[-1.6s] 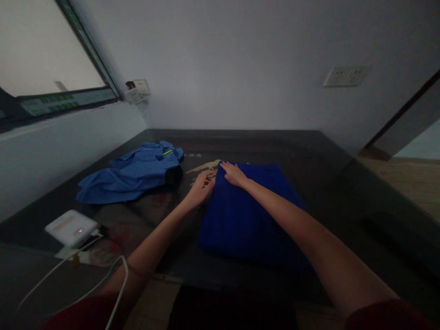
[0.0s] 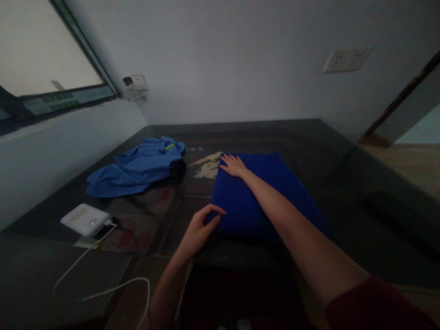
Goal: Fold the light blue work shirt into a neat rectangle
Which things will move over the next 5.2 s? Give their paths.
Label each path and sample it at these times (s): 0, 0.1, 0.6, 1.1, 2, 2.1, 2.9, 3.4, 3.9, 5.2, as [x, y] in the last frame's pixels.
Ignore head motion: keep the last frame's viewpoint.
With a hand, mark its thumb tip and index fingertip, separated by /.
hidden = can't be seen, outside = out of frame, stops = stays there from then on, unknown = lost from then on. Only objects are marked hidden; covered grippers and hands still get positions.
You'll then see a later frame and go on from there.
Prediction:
left hand: [221, 216]/[224, 215] [221, 219]/[224, 216] [218, 218]/[222, 216] [222, 213]/[231, 209] [210, 224]/[207, 216] [208, 223]/[203, 215] [243, 209]/[242, 193] [239, 210]/[238, 192] [238, 193]/[235, 181] [237, 193]/[235, 181]

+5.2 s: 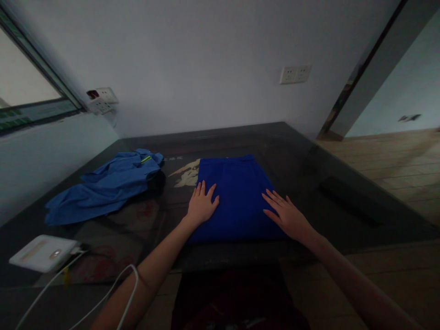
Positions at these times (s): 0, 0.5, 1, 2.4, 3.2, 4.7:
left hand: [219, 197]/[216, 185] [222, 199]/[222, 187] [234, 219]/[235, 202] [224, 218]/[229, 204] [219, 199]/[220, 187] [212, 180]/[212, 172]
right hand: [264, 212]/[261, 195] [263, 198]/[265, 182] [255, 209]/[254, 194] [251, 207]/[247, 195] [250, 205]/[251, 189] [246, 175]/[246, 168]

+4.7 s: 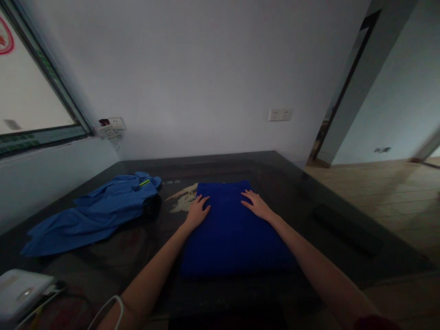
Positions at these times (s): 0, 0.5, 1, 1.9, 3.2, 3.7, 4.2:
folded dark blue garment: [231, 225] [231, 225] [230, 227] [249, 203] [292, 187] stops
left hand: [209, 206]/[209, 197] [191, 217]/[195, 207] [192, 221]/[192, 213] unknown
right hand: [242, 201]/[242, 193] [275, 212]/[271, 204] [260, 215]/[257, 215] [270, 195]/[267, 189] [313, 181]/[313, 177] [316, 180]/[316, 176] [318, 178]/[320, 171]

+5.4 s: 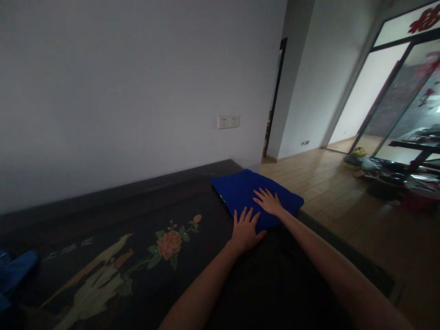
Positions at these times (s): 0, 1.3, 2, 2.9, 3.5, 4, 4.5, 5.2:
light blue work shirt: [12, 275] [12, 275] outside outside outside outside outside outside
left hand: [268, 232]/[261, 213] outside outside outside/[111, 327] outside outside/[134, 305] outside/[129, 317] outside/[128, 327]

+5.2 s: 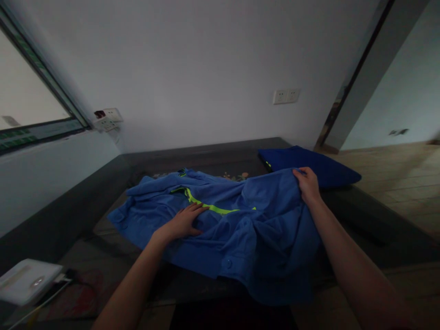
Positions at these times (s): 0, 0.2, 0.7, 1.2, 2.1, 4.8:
light blue work shirt: [223, 225] [223, 225] [215, 231] [204, 233] [171, 227] hidden
left hand: [200, 232]/[208, 208] [203, 230]/[208, 208] [208, 200]/[218, 201] [202, 201]/[200, 193] [135, 142]/[140, 134] unknown
right hand: [293, 171]/[296, 171] [293, 169]/[295, 171] [231, 216]/[228, 214] [225, 259]/[213, 251] unknown

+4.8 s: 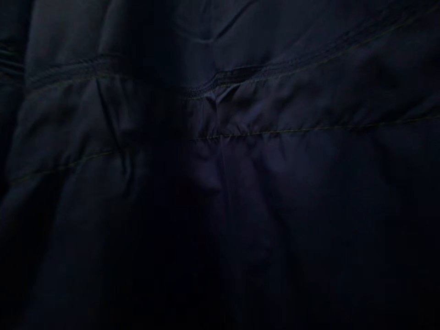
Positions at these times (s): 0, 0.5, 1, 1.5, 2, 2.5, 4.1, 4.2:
light blue work shirt: hidden [228, 209] [250, 192] [249, 210] stops

